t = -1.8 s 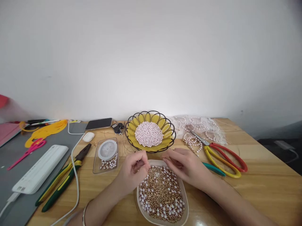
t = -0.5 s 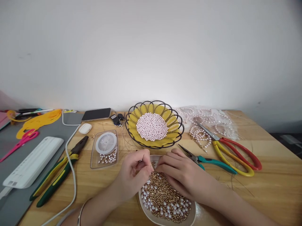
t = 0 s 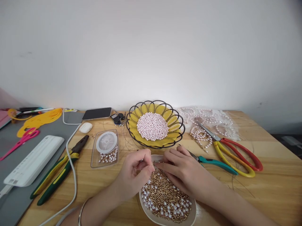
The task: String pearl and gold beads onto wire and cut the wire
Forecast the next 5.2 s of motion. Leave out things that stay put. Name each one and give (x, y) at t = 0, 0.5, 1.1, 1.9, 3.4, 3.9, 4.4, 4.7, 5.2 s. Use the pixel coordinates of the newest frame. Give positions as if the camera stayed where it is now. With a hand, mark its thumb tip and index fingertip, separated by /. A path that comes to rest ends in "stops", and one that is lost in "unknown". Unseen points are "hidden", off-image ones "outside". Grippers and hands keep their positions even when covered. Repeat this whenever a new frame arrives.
beaded wire strand: (151, 168) (153, 168) (155, 171) (157, 175) (161, 175) (162, 176) (163, 176) (165, 174) (165, 174)
left hand: (153, 166)/(146, 174) (153, 167)/(148, 174) (157, 168)/(149, 174) (158, 173)/(154, 179) (161, 177)/(155, 182) (163, 181)/(155, 185) (164, 179)/(157, 183) (165, 174)/(162, 183) (165, 176)/(159, 180)
right hand: (165, 167)/(157, 170) (161, 165)/(160, 172) (161, 159)/(162, 169) (170, 163)/(171, 162) (165, 173)/(164, 172) (164, 176)/(167, 179) (166, 173)/(167, 179) (169, 170)/(171, 179) (168, 171)/(170, 179)

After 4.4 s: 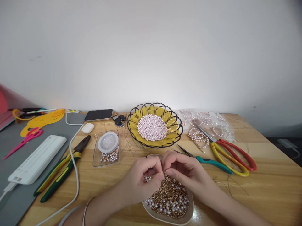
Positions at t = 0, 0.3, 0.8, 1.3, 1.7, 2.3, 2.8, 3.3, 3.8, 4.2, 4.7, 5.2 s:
beaded wire strand: (163, 173) (164, 171) (164, 171) (159, 166) (159, 166) (162, 169) stops
left hand: (163, 176)/(156, 180) (165, 171)/(161, 180) (164, 173)/(158, 177) (158, 166)/(154, 172) (158, 167)/(154, 173) (162, 173)/(157, 178) (161, 172)/(157, 178) (162, 176)/(158, 179) (162, 175)/(157, 179) (162, 176)/(157, 180) (162, 178)/(158, 180) (162, 176)/(158, 178)
right hand: (166, 170)/(166, 176) (168, 167)/(170, 176) (167, 168)/(169, 176) (162, 175)/(165, 179) (164, 168)/(167, 177) (171, 160)/(170, 164) (170, 161)/(171, 163) (168, 163)/(168, 162) (169, 163)/(169, 163) (168, 164)/(168, 165) (168, 165)/(168, 166) (167, 166)/(167, 168)

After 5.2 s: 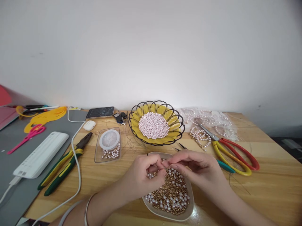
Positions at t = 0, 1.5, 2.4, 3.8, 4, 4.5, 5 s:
left hand: (163, 173)/(159, 176) (159, 158)/(158, 166) (158, 155)/(155, 165) (165, 168)/(161, 175) (167, 170)/(162, 177) (171, 172)/(166, 177) (166, 162)/(162, 169)
right hand: (168, 163)/(168, 166) (164, 167)/(161, 170) (162, 177)/(167, 179) (170, 167)/(166, 163) (170, 167)/(170, 173) (170, 164)/(171, 171) (164, 168)/(159, 172)

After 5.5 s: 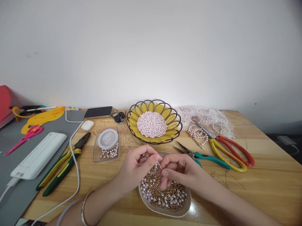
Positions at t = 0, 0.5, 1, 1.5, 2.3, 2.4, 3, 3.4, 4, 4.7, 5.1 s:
beaded wire strand: (159, 164) (160, 164) (164, 166) (162, 167) (162, 170) (162, 171) (163, 175) (162, 172) (163, 174) stops
left hand: (160, 155)/(158, 162) (160, 156)/(157, 163) (165, 168)/(158, 174) (163, 171)/(154, 175) (164, 175)/(155, 179) (164, 176)/(155, 179) (162, 178)/(157, 184) (160, 175)/(156, 180) (161, 175)/(158, 183) stops
right hand: (158, 172)/(160, 175) (158, 173)/(163, 176) (166, 162)/(162, 166) (165, 165)/(162, 170) (166, 167)/(164, 175) (166, 168)/(165, 175) (167, 170)/(169, 181) (167, 168)/(163, 173) (167, 169)/(168, 178) (167, 173)/(167, 177) (166, 173)/(167, 177)

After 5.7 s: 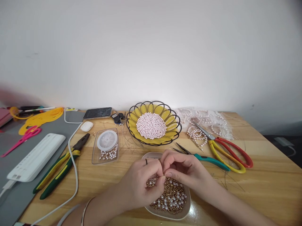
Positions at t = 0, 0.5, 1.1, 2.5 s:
right hand: (165, 172)/(166, 178) (164, 168)/(167, 177) (165, 169)/(165, 176) (165, 165)/(165, 174)

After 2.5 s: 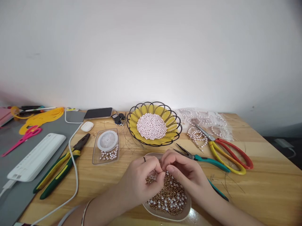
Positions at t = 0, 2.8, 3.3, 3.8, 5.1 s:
beaded wire strand: (163, 172) (152, 182) stops
large red and yellow scissors: (221, 148) (219, 198) stops
left hand: (159, 172)/(158, 180) (163, 181)/(154, 184) (161, 181)/(156, 183) (161, 181)/(155, 183) (163, 180)/(154, 188)
right hand: (165, 165)/(165, 175) (207, 196)/(202, 205) (216, 204)/(205, 198) outside/(206, 197) outside/(209, 200)

